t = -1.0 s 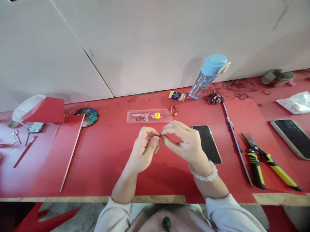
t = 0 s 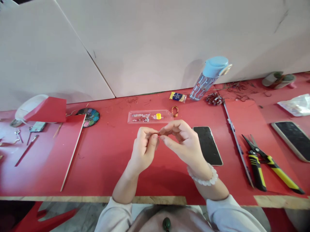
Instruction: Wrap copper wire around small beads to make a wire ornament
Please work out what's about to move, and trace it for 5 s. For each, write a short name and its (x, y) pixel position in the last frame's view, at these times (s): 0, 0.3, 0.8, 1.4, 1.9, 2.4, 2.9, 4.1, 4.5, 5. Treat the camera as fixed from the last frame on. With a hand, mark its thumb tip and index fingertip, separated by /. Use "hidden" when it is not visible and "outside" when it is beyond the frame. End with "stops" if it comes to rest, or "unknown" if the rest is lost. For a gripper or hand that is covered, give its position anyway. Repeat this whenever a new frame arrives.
left hand: (156, 135)/(156, 136) (156, 137)/(157, 136) (156, 133)/(161, 131) (156, 135)/(162, 132) (157, 135)/(163, 132) (158, 136)/(163, 136) (159, 136)/(163, 134) (159, 135)/(161, 134) stops
right hand: (160, 137)/(166, 132) (160, 135)/(168, 132) (161, 136)/(166, 133) (160, 133)/(167, 127) (161, 135)/(168, 129) (166, 136)/(166, 132) (165, 135)/(167, 129) (165, 136)/(169, 131) (164, 134)/(171, 131) (162, 137)/(158, 141)

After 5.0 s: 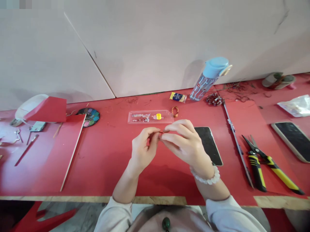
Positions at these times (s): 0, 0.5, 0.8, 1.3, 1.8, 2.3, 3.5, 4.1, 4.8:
small beaded copper wire ornament: (161, 133) (169, 138) (166, 140) (160, 136) (159, 133) (158, 134) (158, 136) (158, 141) (161, 141)
left hand: (158, 133)/(162, 132) (164, 140)/(170, 142) (167, 139)/(167, 144) (162, 134)/(158, 138) (157, 134)/(155, 138) (158, 135)/(156, 141) (155, 136)/(156, 139) (156, 138)/(155, 139) (159, 138)/(157, 142)
right hand: (163, 137)/(158, 141) (165, 127)/(168, 130) (175, 134)/(169, 135) (165, 134)/(159, 134) (161, 131)/(159, 135) (161, 132)/(158, 137) (160, 137)/(155, 134) (161, 139)/(157, 144) (162, 139)/(163, 145)

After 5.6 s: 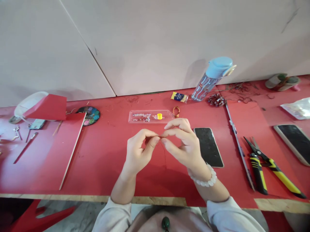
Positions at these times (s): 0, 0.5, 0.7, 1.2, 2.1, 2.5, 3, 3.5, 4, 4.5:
left hand: (157, 136)/(158, 141) (157, 135)/(158, 138) (158, 136)/(160, 139) (156, 135)/(158, 138) (160, 137)/(162, 139) (161, 140)/(164, 142) (160, 138)/(163, 141) (159, 137)/(162, 140) (161, 139)/(165, 141) (157, 137)/(160, 137)
right hand: (163, 137)/(161, 140) (160, 137)/(159, 138) (164, 136)/(160, 136) (160, 140)/(159, 140) (165, 136)/(163, 138) (161, 139)/(163, 145) (159, 142)/(163, 144) (161, 138)/(160, 139) (162, 135)/(166, 143) (167, 138)/(164, 137)

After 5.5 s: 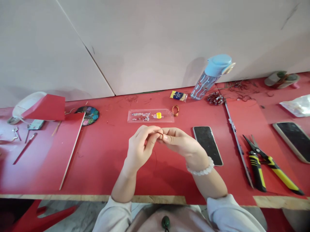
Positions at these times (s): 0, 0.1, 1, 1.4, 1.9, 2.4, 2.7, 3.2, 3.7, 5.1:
small beaded copper wire ornament: (161, 134) (160, 133) (160, 131) (160, 132) (159, 134) (160, 134) (162, 134) (161, 135) (157, 129) (160, 133)
left hand: (157, 132)/(161, 133) (157, 133)/(162, 132) (157, 133)/(161, 131) (155, 133)/(160, 132) (154, 132)/(159, 132) (156, 135)/(162, 132) (158, 135)/(164, 133) (157, 136)/(162, 135) (153, 130)/(155, 128) (155, 133)/(160, 132)
right hand: (162, 137)/(158, 140) (161, 134)/(157, 137) (160, 131)/(162, 137) (160, 132)/(159, 138) (156, 139)/(159, 138) (156, 136)/(163, 139) (160, 135)/(165, 140) (162, 132)/(162, 143) (159, 132)/(157, 127) (158, 138)/(160, 138)

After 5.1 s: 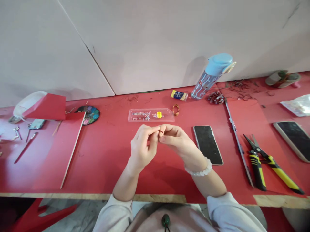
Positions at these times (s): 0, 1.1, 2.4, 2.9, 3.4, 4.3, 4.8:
left hand: (156, 132)/(160, 131) (155, 132)/(159, 131) (154, 131)/(157, 131) (151, 130)/(154, 131) (152, 131)/(155, 132) (155, 132)/(156, 133) (156, 134)/(157, 135)
right hand: (159, 137)/(160, 137) (155, 135)/(159, 134) (156, 131)/(157, 131) (156, 135)/(156, 135) (156, 137)/(158, 137) stops

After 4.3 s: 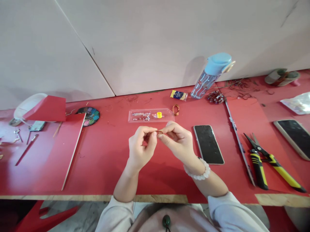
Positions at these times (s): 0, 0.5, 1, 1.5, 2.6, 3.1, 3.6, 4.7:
small beaded copper wire ornament: (159, 132) (160, 134) (162, 135) (162, 134) (163, 137) (164, 142) (166, 146) (164, 146)
left hand: (155, 132)/(156, 133) (157, 134)/(158, 136) (159, 136)/(161, 138) (158, 136)/(161, 136) (159, 141)/(162, 140) (160, 145)/(163, 145) (163, 149)/(166, 148) (163, 149)/(166, 151)
right hand: (156, 134)/(159, 135) (158, 136)/(159, 138) (162, 136)/(167, 142) (165, 133)/(167, 141) (165, 138)/(163, 139) (165, 143)/(162, 144) (167, 145)/(163, 146) (169, 148)/(168, 142)

